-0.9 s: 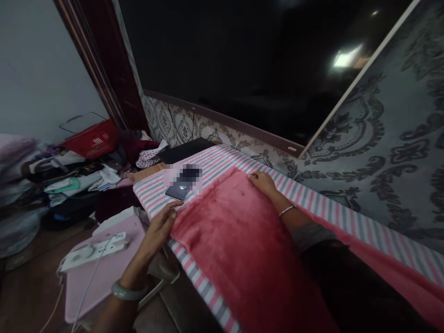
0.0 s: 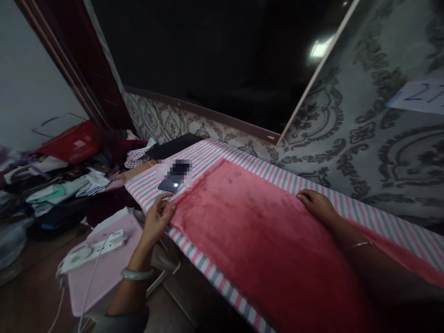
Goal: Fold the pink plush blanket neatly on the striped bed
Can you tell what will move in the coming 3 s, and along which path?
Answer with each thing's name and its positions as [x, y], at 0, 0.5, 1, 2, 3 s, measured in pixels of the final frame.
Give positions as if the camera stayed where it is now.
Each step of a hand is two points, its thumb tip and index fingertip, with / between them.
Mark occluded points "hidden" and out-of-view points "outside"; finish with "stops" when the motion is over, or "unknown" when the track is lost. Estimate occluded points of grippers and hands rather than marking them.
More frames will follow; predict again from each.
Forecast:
pink plush blanket: [291, 254] [373, 311] [338, 283] [388, 296] [345, 274]
left hand: [177, 205]/[173, 196] [179, 203]/[173, 193] [292, 221]/[277, 197] [316, 230]/[309, 212] [367, 303]/[343, 264]
right hand: [297, 196]/[295, 198] [430, 311]/[407, 280] unknown

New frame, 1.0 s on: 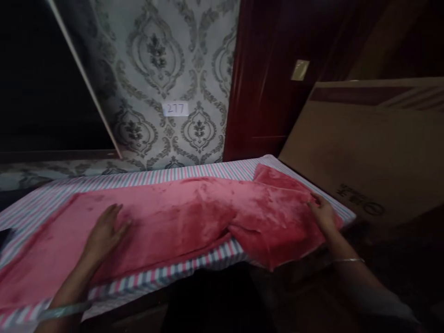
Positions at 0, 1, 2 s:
pink plush blanket: [187, 222] [203, 209] [165, 217]
left hand: [140, 211]/[133, 203] [171, 204]/[169, 196] [185, 220]/[181, 211]

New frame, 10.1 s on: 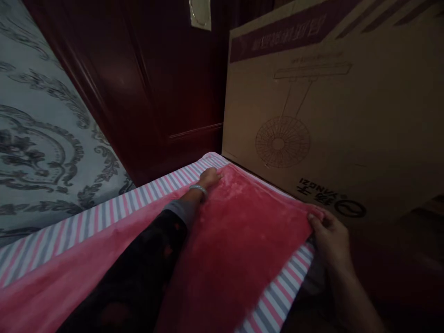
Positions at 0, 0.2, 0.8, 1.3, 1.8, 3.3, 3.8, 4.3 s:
pink plush blanket: [212, 254] [215, 251] [200, 252] [189, 257] [195, 245] outside outside outside
left hand: [221, 174]/[217, 176] [216, 162]/[215, 161] [210, 167]/[203, 164] [194, 172]/[192, 174] [206, 168]/[200, 169] outside [83, 278]/[95, 261] [104, 224]/[108, 223]
right hand: [309, 213]/[308, 207] [311, 201]/[311, 196] [299, 202]/[295, 198] [300, 201]/[297, 199] [303, 197]/[295, 199] [295, 206]/[297, 196] [276, 224]/[275, 214] [278, 222]/[276, 212]

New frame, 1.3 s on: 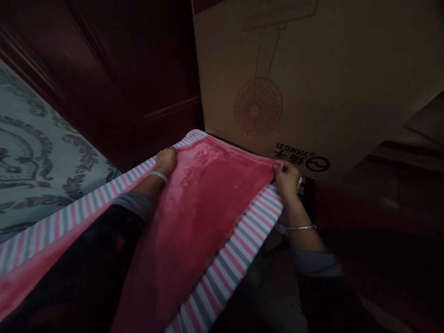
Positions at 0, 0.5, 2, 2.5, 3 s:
pink plush blanket: [180, 227] [185, 217] outside outside [98, 300]
left hand: [176, 152]/[174, 155] [187, 148]/[183, 149] outside/[116, 304] [84, 255]/[92, 241] [93, 211]/[99, 210]
right hand: [275, 165]/[273, 164] [276, 161]/[271, 165] [271, 171]/[274, 162] [253, 188]/[253, 180] [255, 186]/[254, 178]

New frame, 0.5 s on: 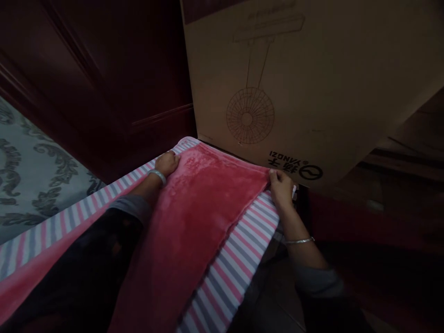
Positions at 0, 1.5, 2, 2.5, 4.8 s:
pink plush blanket: [177, 231] outside outside outside outside
left hand: [179, 156]/[175, 157] outside [51, 287]/[64, 268] [68, 230]/[76, 228] outside
right hand: [271, 170]/[266, 173] [266, 180]/[268, 170] [248, 198]/[248, 190] [251, 196]/[249, 187] unknown

